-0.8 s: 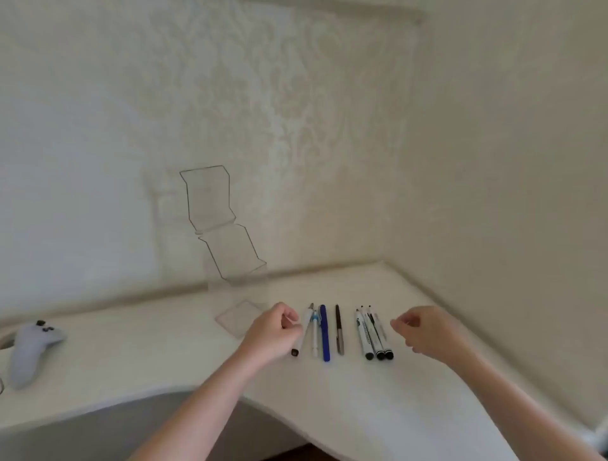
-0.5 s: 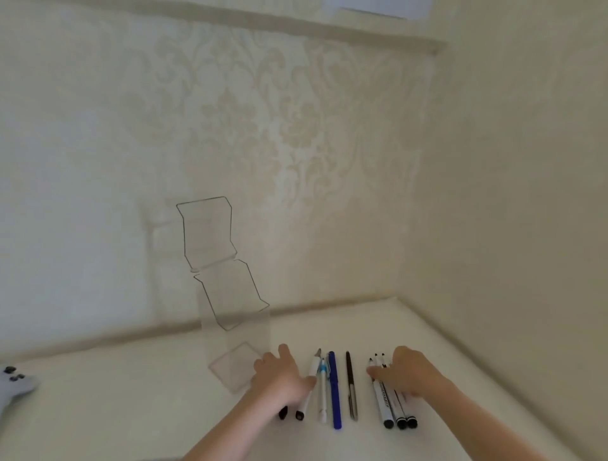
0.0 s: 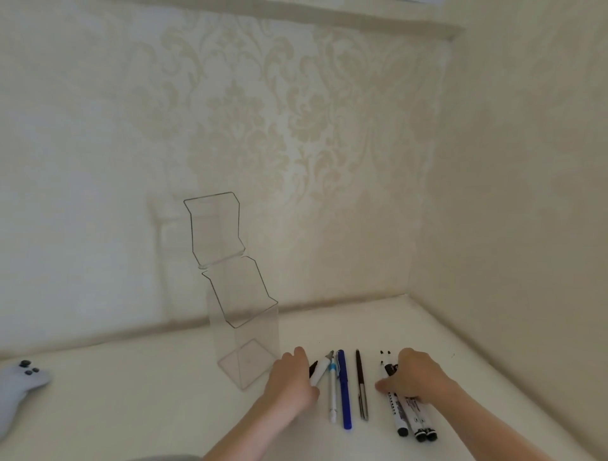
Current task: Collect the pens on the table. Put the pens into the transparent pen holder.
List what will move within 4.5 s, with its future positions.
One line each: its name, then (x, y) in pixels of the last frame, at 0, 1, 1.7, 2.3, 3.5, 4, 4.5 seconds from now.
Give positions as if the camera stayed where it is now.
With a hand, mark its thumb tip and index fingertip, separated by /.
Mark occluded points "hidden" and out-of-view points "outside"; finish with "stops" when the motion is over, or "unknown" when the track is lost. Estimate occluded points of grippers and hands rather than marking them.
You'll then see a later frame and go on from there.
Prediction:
bunch of three white markers with black tips: (409, 407) (412, 399) (407, 356) (232, 252) (222, 354) stops
bunch of assorted white pens and markers: (316, 377) (344, 379) (324, 360) (179, 249) (198, 266) (220, 270) (210, 261)
blue pen and black-and-silver pen pair: (351, 388) (361, 380) (339, 351) (178, 225) (193, 246) (222, 245) (223, 245)
left hand: (316, 382)/(304, 355) (360, 389)/(355, 355) (357, 361)/(352, 356) (217, 218)/(217, 224) (231, 241)/(230, 242) (254, 247)/(243, 235) (238, 225)/(242, 242)
right hand: (376, 382)/(399, 376) (388, 374)/(402, 383) (394, 338)/(397, 346) (236, 243)/(244, 247) (233, 218)/(227, 231) (224, 228)/(229, 240) (239, 215)/(231, 225)

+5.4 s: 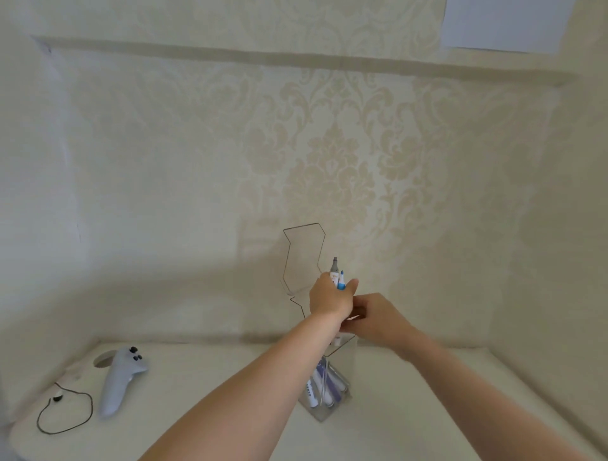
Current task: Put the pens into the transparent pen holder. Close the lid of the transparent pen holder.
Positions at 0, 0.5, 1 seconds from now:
bunch of assorted white pens and markers: (335, 299) (327, 351) (328, 359)
left hand: (353, 276)/(343, 283) (344, 311)/(329, 306) (279, 212)/(271, 233)
right hand: (338, 328)/(333, 322) (331, 338)/(337, 343) (362, 309)/(350, 313)

